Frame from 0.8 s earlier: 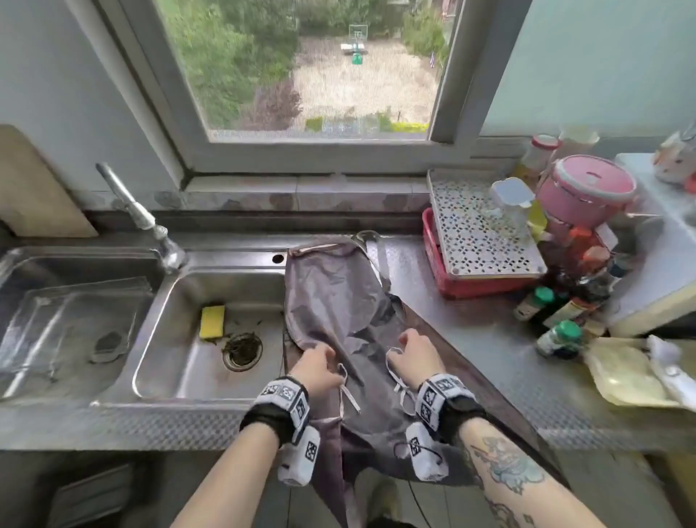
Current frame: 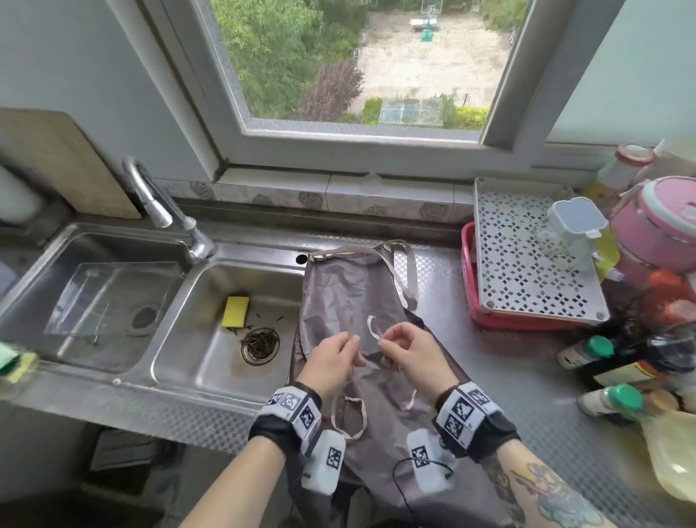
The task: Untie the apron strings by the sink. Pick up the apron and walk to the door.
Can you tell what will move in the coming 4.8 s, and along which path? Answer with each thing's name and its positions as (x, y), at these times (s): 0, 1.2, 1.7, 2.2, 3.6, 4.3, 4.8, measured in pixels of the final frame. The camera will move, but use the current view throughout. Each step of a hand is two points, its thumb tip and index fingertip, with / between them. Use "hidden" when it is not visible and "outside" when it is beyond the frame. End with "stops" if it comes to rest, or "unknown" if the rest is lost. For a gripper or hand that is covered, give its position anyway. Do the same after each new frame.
brown apron with light straps: (375, 397) (380, 407) (403, 425) (403, 429) (380, 403) (384, 385) (377, 399)
left hand: (358, 337)/(357, 360) (385, 318)/(393, 320) (446, 327)/(459, 303) (417, 308)/(418, 338) (332, 335)/(341, 349) (382, 478)/(381, 475) outside
right hand: (379, 344)/(383, 345) (370, 330)/(371, 365) (386, 189)/(405, 246) (403, 151)/(405, 221) (365, 335)/(394, 376) outside outside

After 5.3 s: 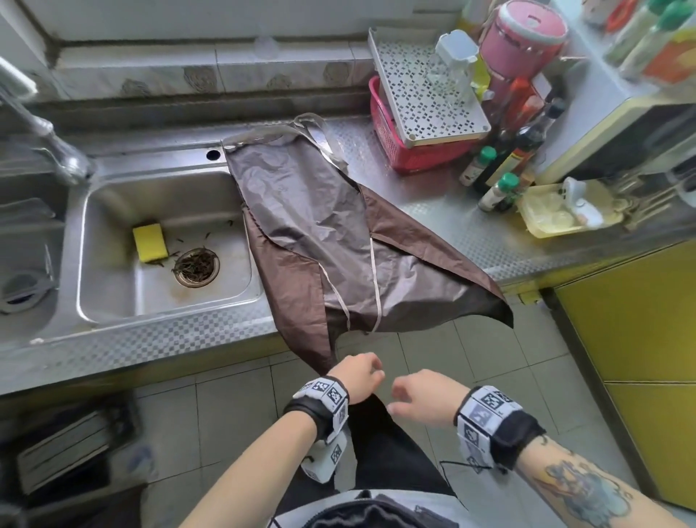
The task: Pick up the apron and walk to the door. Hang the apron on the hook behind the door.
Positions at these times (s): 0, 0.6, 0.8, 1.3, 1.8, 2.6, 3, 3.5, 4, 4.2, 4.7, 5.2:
brown apron with light straps: (343, 250) (343, 250) (326, 237) (326, 238) (339, 237) (465, 326) outside outside outside hidden hidden hidden
left hand: (381, 370)/(382, 368) (270, 217)/(262, 206) (255, 210)/(240, 201) (260, 208)/(240, 202) (216, 162)/(213, 153) (603, 138)/(560, 189) unknown
right hand: (388, 404)/(395, 398) (324, 206)/(332, 179) (305, 167)/(317, 145) (286, 152)/(288, 145) (254, 126)/(282, 142) outside unknown

